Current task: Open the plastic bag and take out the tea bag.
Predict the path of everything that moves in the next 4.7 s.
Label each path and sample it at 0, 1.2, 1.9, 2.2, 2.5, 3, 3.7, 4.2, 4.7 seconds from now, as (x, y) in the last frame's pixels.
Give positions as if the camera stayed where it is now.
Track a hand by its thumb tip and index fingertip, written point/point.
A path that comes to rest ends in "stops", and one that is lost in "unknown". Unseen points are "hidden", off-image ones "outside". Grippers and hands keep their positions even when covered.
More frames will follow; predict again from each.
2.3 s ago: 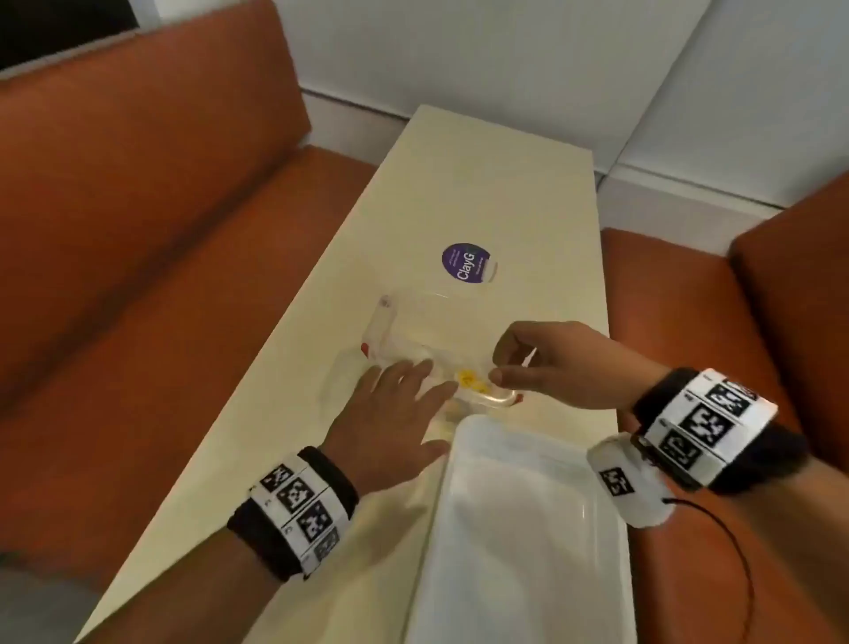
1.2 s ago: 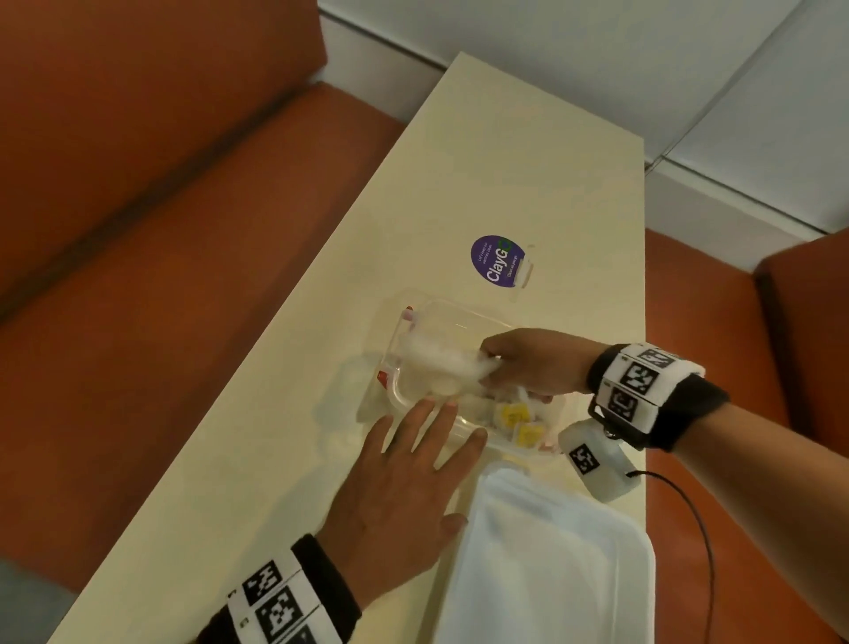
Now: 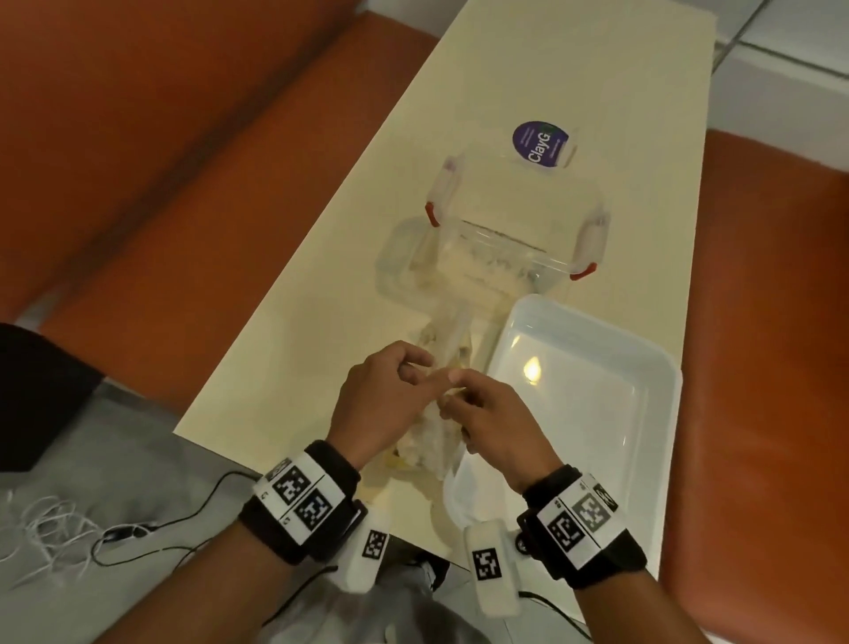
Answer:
clear plastic bag of tea bags: (435, 405) (420, 410) (426, 392) (428, 409) (428, 406) (435, 381) (433, 392) (427, 390) (428, 374)
left hand: (456, 367)/(434, 362) (430, 347)/(428, 346) (414, 312)/(409, 309) (455, 328)/(452, 340) (443, 336)/(453, 324) (371, 301)/(379, 282) (383, 302)/(397, 319) (350, 318)/(342, 332) (351, 278)/(352, 286)
right hand: (446, 397)/(433, 384) (441, 356)/(436, 354) (459, 338)/(469, 323) (423, 364)/(464, 323) (454, 348)/(454, 334) (551, 322)/(536, 326) (524, 393)/(534, 370) (538, 343)/(533, 344) (511, 338)/(513, 344)

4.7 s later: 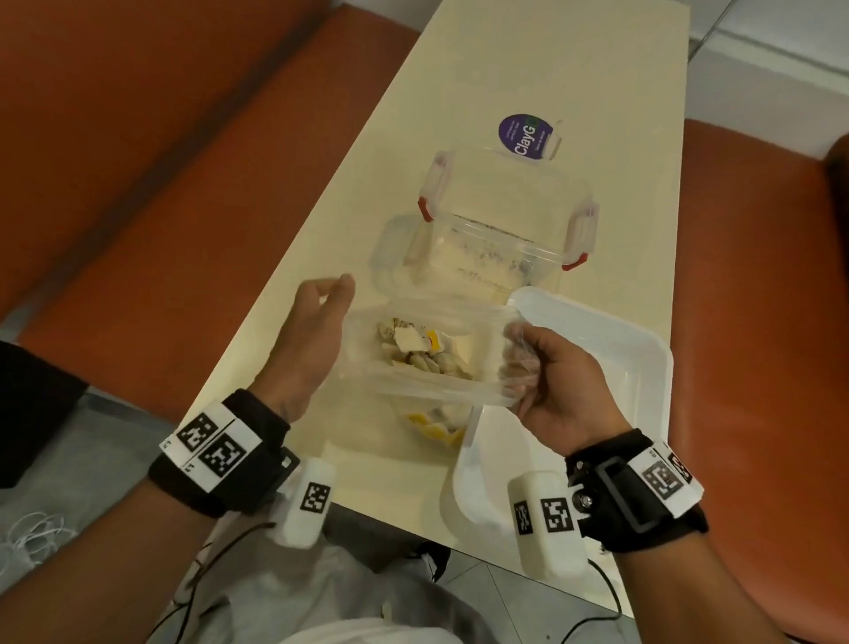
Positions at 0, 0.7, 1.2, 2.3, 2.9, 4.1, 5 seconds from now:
clear plastic bag of tea bags: (430, 368) (417, 343) (386, 346) (407, 353) (416, 349) (405, 339) (412, 342)
left hand: (349, 275)/(349, 283) (356, 285)/(376, 282) (310, 314)/(297, 316) (355, 284)/(366, 294) (340, 316)/(323, 318) (359, 322)/(384, 270) (433, 384)/(448, 377)
right hand: (510, 328)/(513, 334) (496, 379)/(509, 379) (467, 339)/(469, 324) (473, 338)/(484, 337) (480, 318)/(491, 315) (430, 389)/(449, 309) (439, 408)/(453, 403)

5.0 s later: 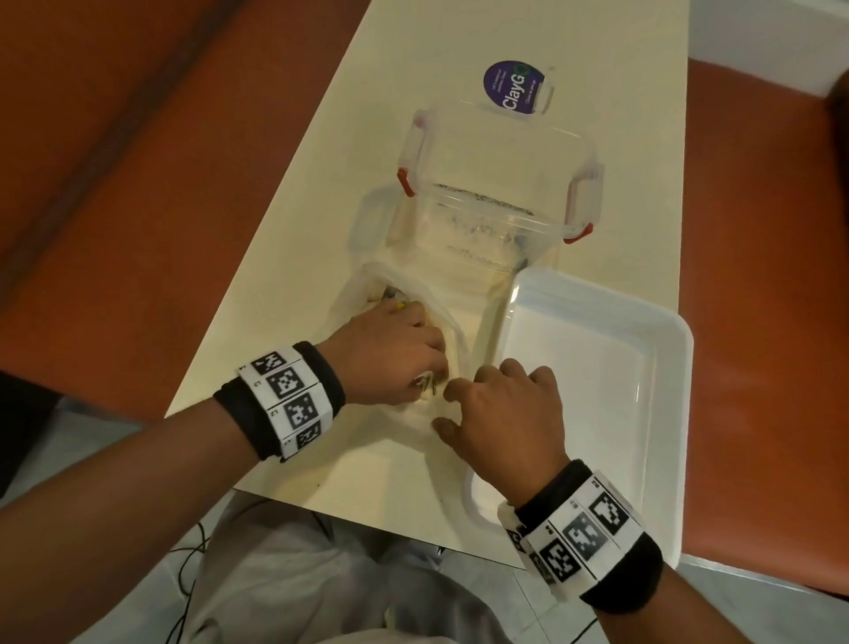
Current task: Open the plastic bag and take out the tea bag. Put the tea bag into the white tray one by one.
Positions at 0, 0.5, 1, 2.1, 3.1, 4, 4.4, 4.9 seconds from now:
clear plastic bag of tea bags: (402, 339) (404, 346) (405, 350) (403, 366) (398, 354) stops
tea bag with yellow tag: hidden hidden hidden (408, 359) (452, 280) (558, 321) (571, 340) (565, 304)
tea bag with yellow tag: hidden hidden hidden hidden hidden (532, 317) (531, 346) (523, 329)
left hand: (428, 383)/(444, 372) (393, 408)/(406, 382) (409, 401)/(398, 387) (392, 367)/(374, 355) (413, 293)/(428, 261) (526, 303)/(550, 316) (540, 303)/(553, 321) (572, 337)/(559, 328)
right hand: (437, 410)/(451, 403) (440, 413)/(432, 389) (453, 404)/(447, 384) (458, 390)/(432, 385) (452, 282)/(448, 277) (587, 298)/(547, 314) (585, 335)/(577, 328) (574, 314)/(566, 310)

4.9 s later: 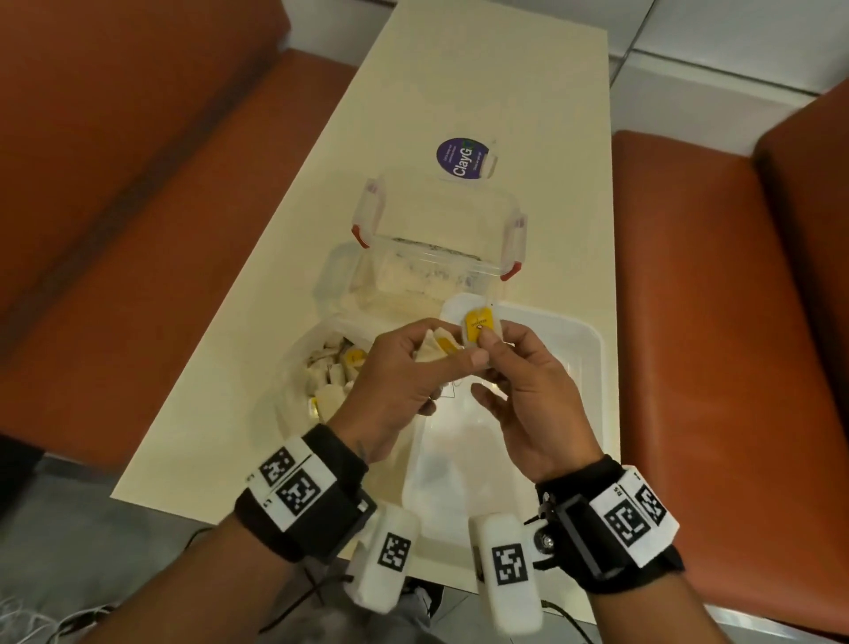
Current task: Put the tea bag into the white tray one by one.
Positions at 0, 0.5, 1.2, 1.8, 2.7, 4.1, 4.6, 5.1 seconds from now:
tea bag with yellow tag: (442, 347) (406, 346) (393, 388) (397, 389) (423, 355) (476, 384) (461, 362) (461, 335)
left hand: (481, 351)/(473, 344) (443, 355)/(426, 356) (399, 391)/(419, 380) (404, 393)/(408, 384) (426, 355)/(424, 337) (424, 371)/(445, 338) (472, 372)/(479, 363) (441, 374)/(443, 377)
right hand: (486, 333)/(481, 331) (483, 335)/(489, 341) (467, 317)/(470, 329) (465, 325)/(482, 327) (435, 347)/(438, 351) (481, 381)/(479, 351) (471, 365)/(468, 363) (464, 341)/(467, 343)

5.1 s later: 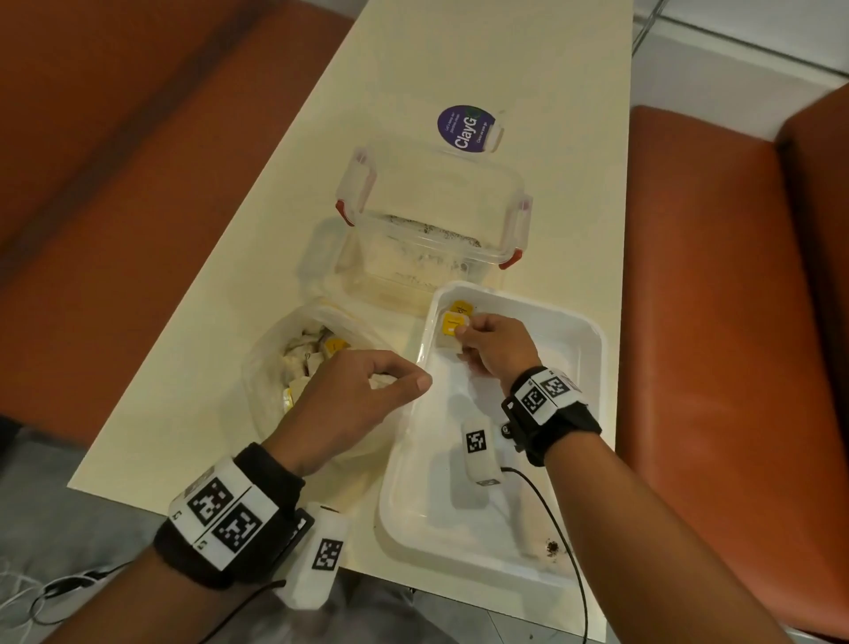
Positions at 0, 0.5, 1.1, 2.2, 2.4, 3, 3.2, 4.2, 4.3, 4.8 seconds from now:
white tea bag: hidden hidden hidden (420, 358) (432, 358) (449, 352) (452, 348) (449, 339) stops
white tea bag: hidden hidden hidden hidden (412, 366) (405, 366) (403, 369) (358, 390) (361, 387) (375, 372)
left hand: (427, 373)/(429, 376) (422, 370)/(421, 376) (421, 375)/(420, 382) (411, 322)/(441, 321) (414, 324)/(451, 336) (450, 367)/(446, 358) (452, 368)/(444, 358) (371, 397)/(386, 362) (374, 394)/(386, 358) (380, 388)/(395, 343)
right hand: (457, 332)/(460, 335) (447, 321)/(467, 325) (449, 321)/(468, 318) (414, 381)/(429, 350) (447, 362)/(432, 364) (462, 352)/(460, 354) (466, 346)/(466, 353) (451, 341)/(471, 333) (448, 342)/(468, 338) (437, 342)/(468, 330)

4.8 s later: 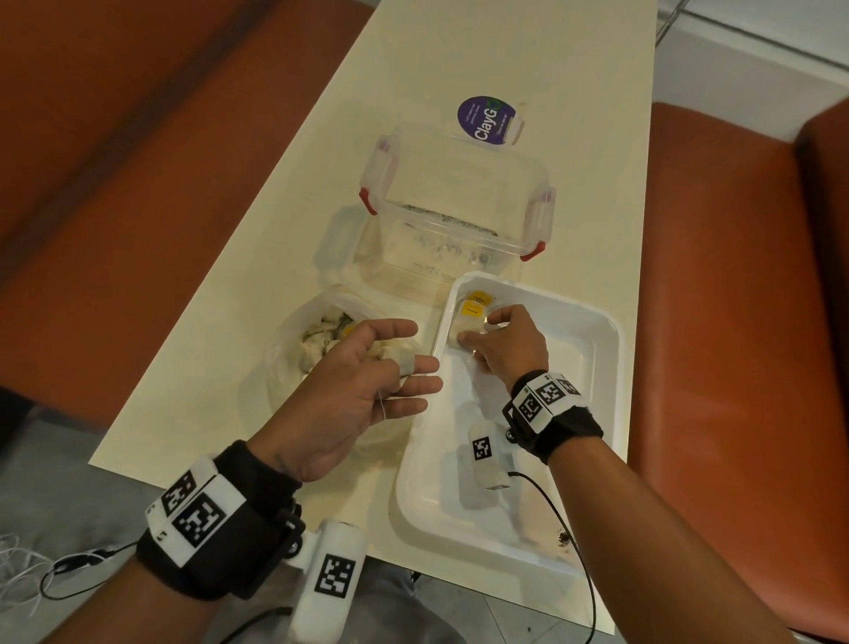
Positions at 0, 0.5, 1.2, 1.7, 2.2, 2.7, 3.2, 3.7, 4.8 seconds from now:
white tea bag: (399, 360) (408, 351) (432, 341) (459, 334) (463, 349) (462, 340) (460, 341) stops
left hand: (402, 376)/(418, 332) (409, 363)/(425, 315) (409, 336)/(439, 321) (466, 353)/(454, 343) (382, 361)/(384, 359) (359, 377)/(359, 378) (336, 366)/(340, 360) (329, 432)/(356, 441) (373, 423)/(383, 402)
right hand: (454, 333)/(485, 322) (474, 309)/(497, 309) (451, 332)/(454, 338) (467, 331)/(471, 336) (467, 342)/(470, 343) (462, 333)/(482, 327) (458, 356)/(486, 343) (390, 429)/(389, 391) (377, 429)/(376, 427)

